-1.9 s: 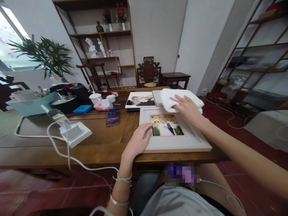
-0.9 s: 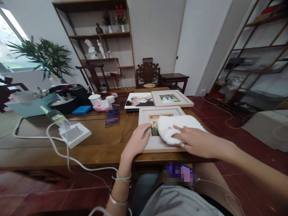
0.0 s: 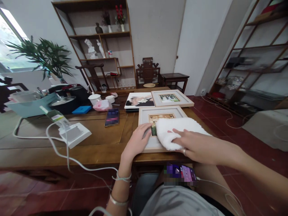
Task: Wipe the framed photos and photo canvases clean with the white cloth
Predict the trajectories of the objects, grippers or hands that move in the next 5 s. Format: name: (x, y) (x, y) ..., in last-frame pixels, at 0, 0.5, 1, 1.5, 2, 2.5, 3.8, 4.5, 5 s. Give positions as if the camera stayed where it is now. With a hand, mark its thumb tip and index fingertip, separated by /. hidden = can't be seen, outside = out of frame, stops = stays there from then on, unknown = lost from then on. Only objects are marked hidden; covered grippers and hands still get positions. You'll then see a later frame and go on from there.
white cloth: (180, 132) (173, 116) (176, 132) (172, 117) (170, 118) (172, 132) (183, 125) (163, 114) (178, 109)
right hand: (183, 146)/(175, 148) (172, 130)/(165, 127) (176, 146)/(167, 145) (170, 130)/(162, 127) (167, 131)/(159, 127) (174, 147)/(164, 146) (187, 140)/(176, 138) (169, 124)/(154, 121) (185, 117)/(175, 116)

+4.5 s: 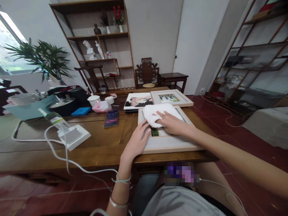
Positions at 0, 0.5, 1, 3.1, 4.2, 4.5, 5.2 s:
white cloth: (162, 115) (178, 109) (179, 115) hidden (187, 90) (187, 91) (188, 93)
wood-framed wedding photo: (166, 128) (167, 128) (167, 128) (158, 122) (169, 95) stops
left hand: (151, 129)/(153, 124) (151, 130)/(152, 124) (148, 130)/(148, 121) (143, 115)/(135, 111) (158, 97)/(155, 97) (153, 96)/(152, 97) unknown
right hand: (169, 124)/(154, 122) (185, 117)/(175, 116) (183, 127)/(173, 126) unknown

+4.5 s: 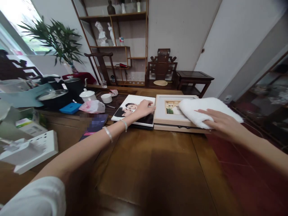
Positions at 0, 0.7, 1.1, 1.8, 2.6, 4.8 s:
white cloth: (209, 112) (210, 116) (210, 117) (203, 130) (182, 149) (181, 153)
right hand: (206, 125)/(200, 127) (211, 129)/(207, 132) (212, 129)/(208, 133) (209, 144)/(199, 141) (194, 166)/(192, 177) (170, 174)/(165, 167)

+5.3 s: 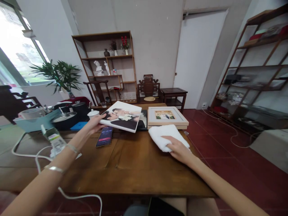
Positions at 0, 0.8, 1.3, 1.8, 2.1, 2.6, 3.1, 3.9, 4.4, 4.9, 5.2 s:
white cloth: (167, 137) (178, 165) (178, 157) (178, 156) (177, 156) (175, 141) (182, 120) (166, 139) stops
white wedding portrait canvas: hidden (151, 188) (149, 159) (149, 155) (149, 156) (151, 154) stops
right hand: (174, 149)/(165, 149) (185, 180)/(185, 192) (178, 174)/(168, 171) (180, 175)/(170, 172) (178, 173)/(166, 169) (175, 153)/(165, 150) (180, 133)/(174, 126) (158, 152)/(156, 149) stops

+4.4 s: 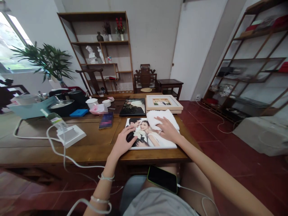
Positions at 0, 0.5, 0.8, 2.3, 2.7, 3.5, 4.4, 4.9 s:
white cloth: (162, 121) (163, 121) (162, 120) (161, 117) (166, 132) (162, 118) (159, 121) (159, 128)
right hand: (157, 130)/(154, 128) (157, 130)/(154, 128) (157, 130)/(154, 128) (156, 124)/(152, 122) (160, 145)/(155, 144) (159, 127)/(154, 125) (153, 131)/(149, 129) (150, 139)/(148, 135)

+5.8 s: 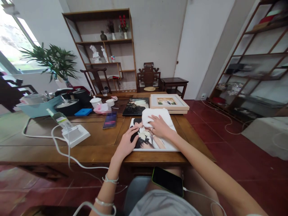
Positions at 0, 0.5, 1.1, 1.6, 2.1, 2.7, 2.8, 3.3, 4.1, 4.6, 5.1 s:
white cloth: (158, 119) (161, 141) (157, 123) (158, 131) (157, 130) (154, 130) (156, 138) (175, 130) (159, 135) (139, 117) (157, 118)
right hand: (152, 128)/(147, 125) (150, 158)/(147, 153) (151, 133)/(146, 130) (150, 146)/(147, 143) (151, 143)/(146, 140) (145, 145)/(143, 141) (147, 155)/(144, 151) (166, 140)/(162, 138) (157, 149)/(152, 148) (131, 123)/(133, 126) (154, 125)/(150, 127)

